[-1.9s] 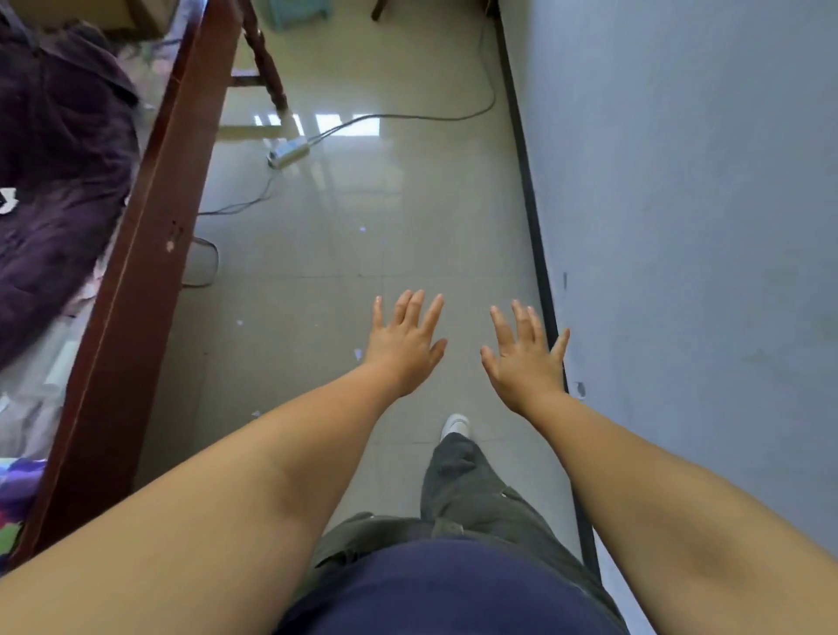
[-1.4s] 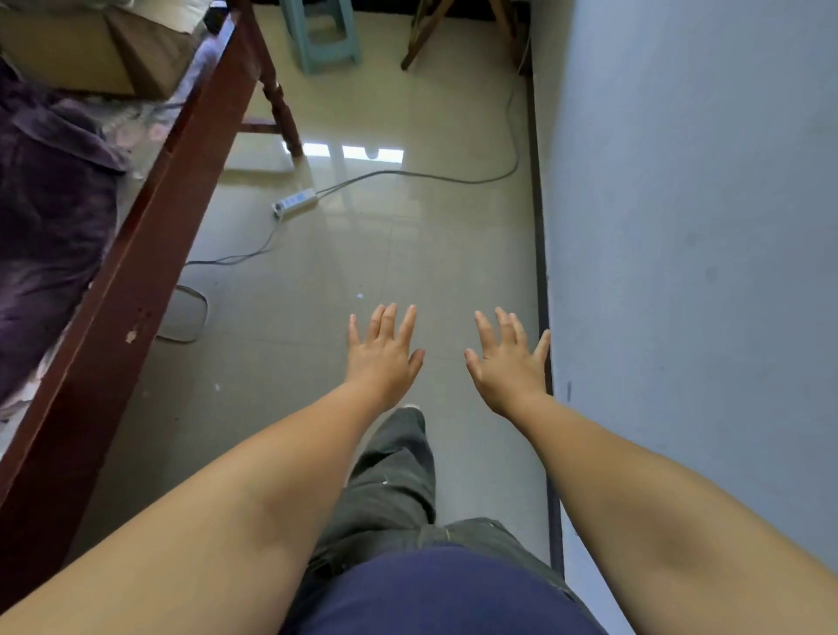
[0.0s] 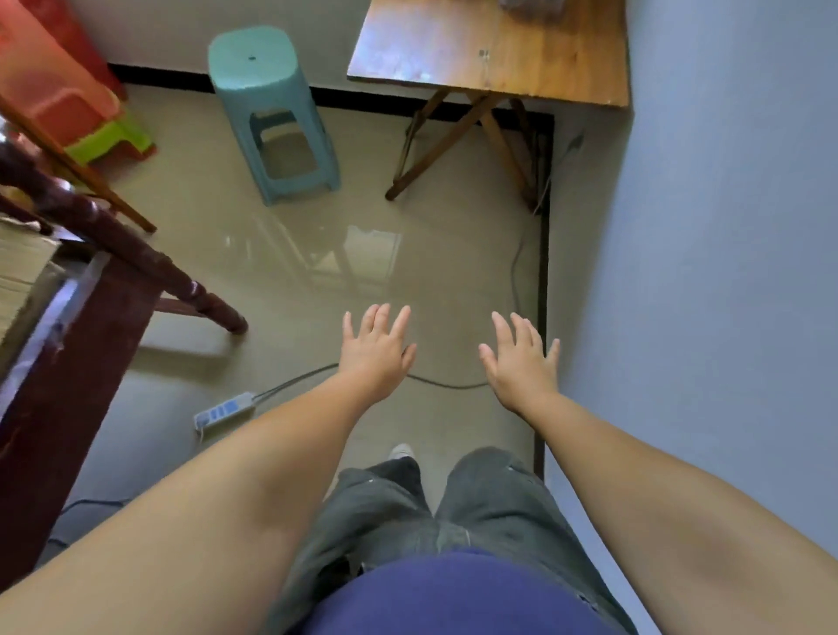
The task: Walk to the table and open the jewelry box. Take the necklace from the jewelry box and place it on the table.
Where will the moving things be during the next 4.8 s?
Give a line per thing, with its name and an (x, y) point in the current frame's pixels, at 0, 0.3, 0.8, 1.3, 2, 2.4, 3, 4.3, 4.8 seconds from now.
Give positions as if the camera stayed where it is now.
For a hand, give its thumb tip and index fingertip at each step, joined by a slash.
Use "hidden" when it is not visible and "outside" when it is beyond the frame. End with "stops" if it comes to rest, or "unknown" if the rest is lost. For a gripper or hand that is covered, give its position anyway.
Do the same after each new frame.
clear jewelry box with white lid: (532, 5) (532, 5) (532, 5) (532, 5) outside outside outside stops
silver necklace with pale blue pendant: hidden hidden hidden hidden outside outside hidden (438, 24) (443, 5)
left hand: (412, 339)/(403, 302) (461, 215)/(456, 187) (463, 79)/(455, 61) outside outside outside outside (442, 12)/(436, 14) outside
right hand: (487, 344)/(498, 313) (526, 233)/(537, 215) (516, 90)/(522, 79) outside outside outside outside (429, 50)/(432, 53) outside

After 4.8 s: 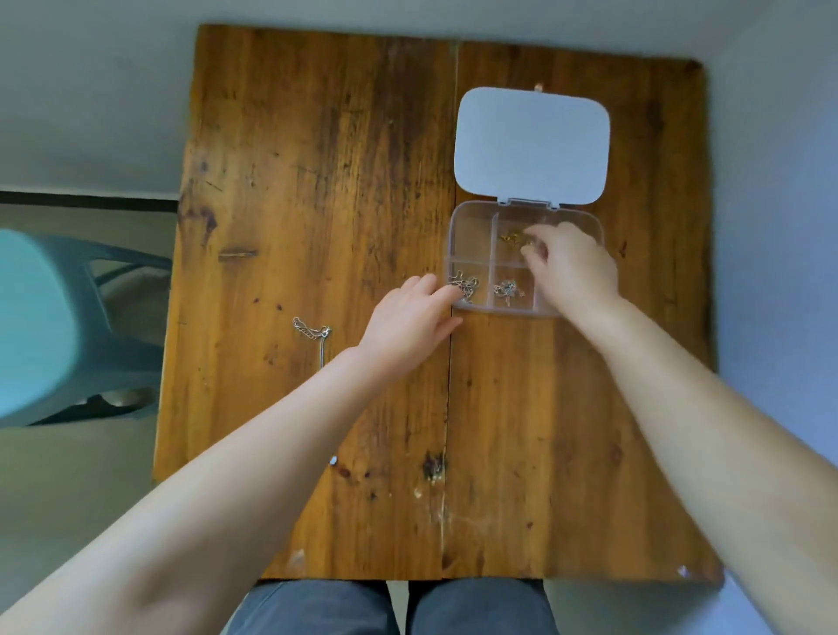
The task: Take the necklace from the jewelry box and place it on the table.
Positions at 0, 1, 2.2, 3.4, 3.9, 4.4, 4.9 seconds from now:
gold necklace with red pendant: (516, 237) (434, 314) (388, 419) stops
thin necklace with white flower pendant: (570, 249) (570, 249) (563, 249) (561, 257) (585, 246) (517, 304) (446, 402)
left hand: (456, 312)/(456, 288) (402, 298)/(381, 332) (471, 303)/(464, 301) (471, 303)/(465, 301) (478, 301)/(475, 283) (524, 321)/(552, 337) (412, 309)/(423, 322)
right hand: (531, 241)/(528, 227) (485, 335)/(467, 323) (596, 264)/(577, 258) (576, 266)/(566, 249) (609, 235)/(605, 238) (576, 264)/(542, 254) (466, 447)/(435, 447)

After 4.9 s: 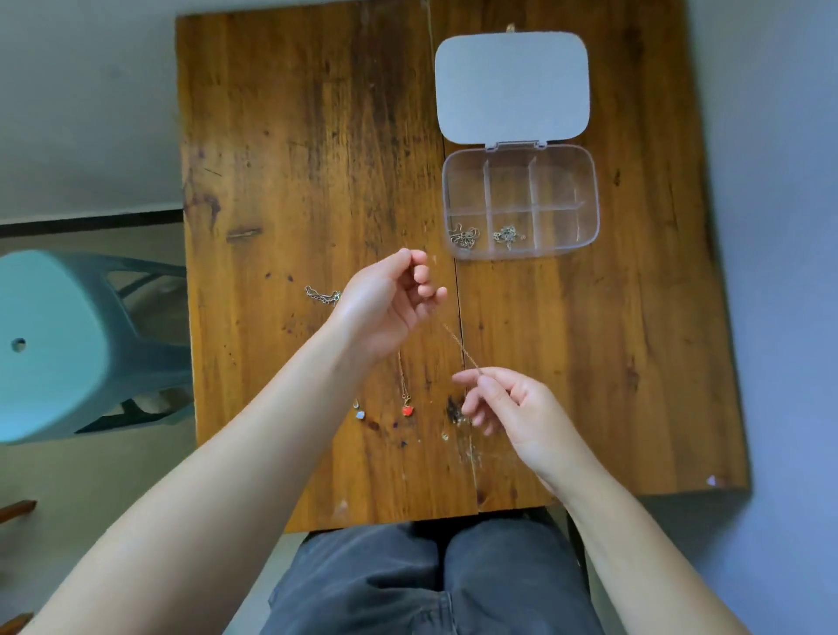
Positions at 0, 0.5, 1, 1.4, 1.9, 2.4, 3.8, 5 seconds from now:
silver necklace with round white pendant: (462, 237) (462, 237) (462, 237) (468, 241) (478, 247) (560, 310) (516, 346) (516, 346)
thin silver necklace with small charm: (507, 236) (507, 236) (507, 236) (507, 236) (507, 236) (507, 236) (520, 235) (621, 347)
left hand: (413, 255)/(424, 263) (452, 271)/(453, 281) (452, 254)/(443, 227) (457, 251)/(461, 224) (444, 244)/(452, 217) (513, 280)/(503, 306) (481, 251)/(474, 253) (593, 266)/(578, 290)
right hand: (480, 378)/(451, 380) (479, 411)/(482, 413) (489, 235)/(466, 229) (479, 250)/(472, 257) (487, 238)/(471, 233) (605, 333)/(605, 321) (516, 221)/(520, 224) (624, 407)/(610, 406)

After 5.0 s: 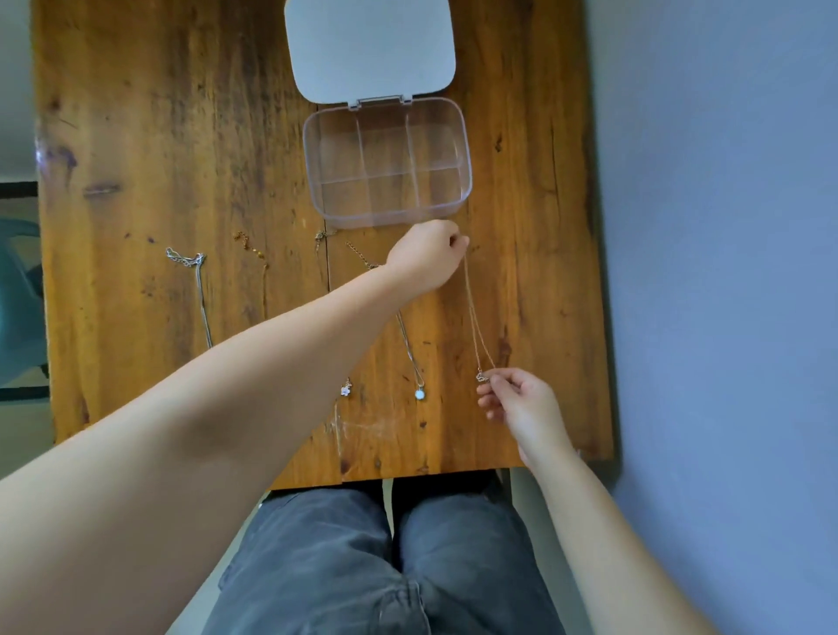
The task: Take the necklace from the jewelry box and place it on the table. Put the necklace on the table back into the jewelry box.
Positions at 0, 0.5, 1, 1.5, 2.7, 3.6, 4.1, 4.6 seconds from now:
silver necklace with pale blue pendant: (203, 304) (203, 304) (203, 304) (208, 304) hidden (341, 160) stops
gold necklace with red pendant: (255, 255) (255, 255) (255, 255) (255, 255) (255, 255) (279, 285) (383, 122) (385, 159)
thin silver necklace with small charm: (474, 314) (476, 328) (427, 301) stops
left hand: (460, 232)/(448, 258) (457, 260)/(454, 249) (224, 387)/(206, 381) (212, 373)/(209, 377) (291, 194)/(287, 203) (239, 312)/(230, 313) (374, 128)/(374, 130) (378, 273)/(379, 243)
right hand: (493, 379)/(479, 377) (497, 385)/(502, 386) (313, 314)/(313, 314) (221, 355)/(202, 348) (329, 165)/(318, 165) (290, 257)/(294, 273) (390, 93)/(378, 91) (424, 314)/(415, 309)

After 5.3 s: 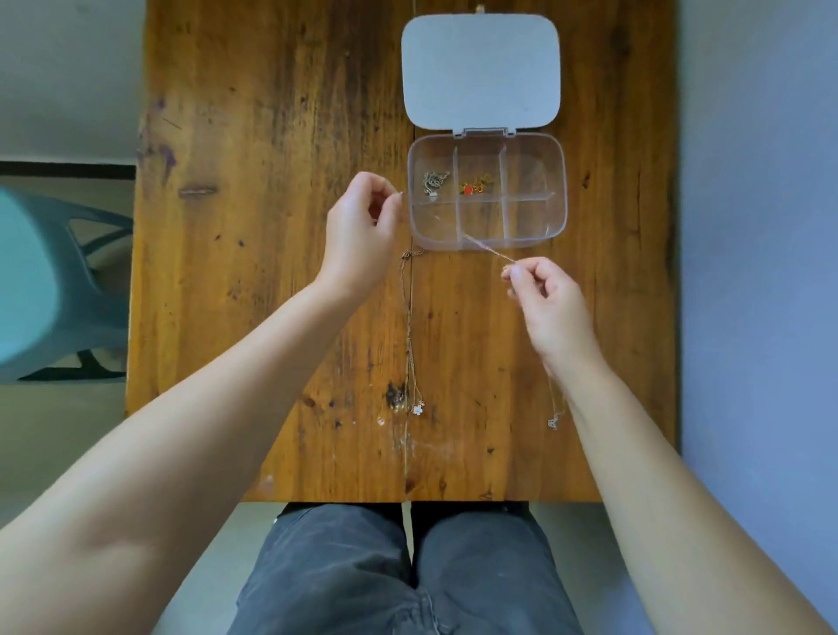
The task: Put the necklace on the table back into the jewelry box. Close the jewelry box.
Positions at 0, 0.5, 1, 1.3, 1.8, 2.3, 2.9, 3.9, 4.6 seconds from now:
thin necklace with white flower pendant: (410, 331) (410, 331) (410, 331) (410, 331) (410, 331) (410, 331) (410, 331) (619, 353) (633, 206)
silver necklace with round white pendant: (482, 245) (440, 217) (439, 227) stops
thin silver necklace with small charm: (553, 399) (553, 399) (553, 399) (587, 358) (560, 265) (504, 206) (482, 228) stops
left hand: (393, 196)/(397, 202) (405, 195)/(423, 193) (527, 296)/(539, 262) (540, 289)/(533, 288) (488, 185)/(489, 189) (486, 192)/(486, 193) (383, 276)/(406, 248) (624, 261)/(623, 271) (468, 127)/(478, 123)
right hand: (514, 266)/(499, 277) (458, 207)/(442, 207) (570, 357)/(562, 345) (555, 328)/(565, 305) (556, 310)/(545, 305) (506, 195)/(496, 199) (423, 402)/(431, 373) (611, 410)/(612, 407) (614, 208)/(604, 203)

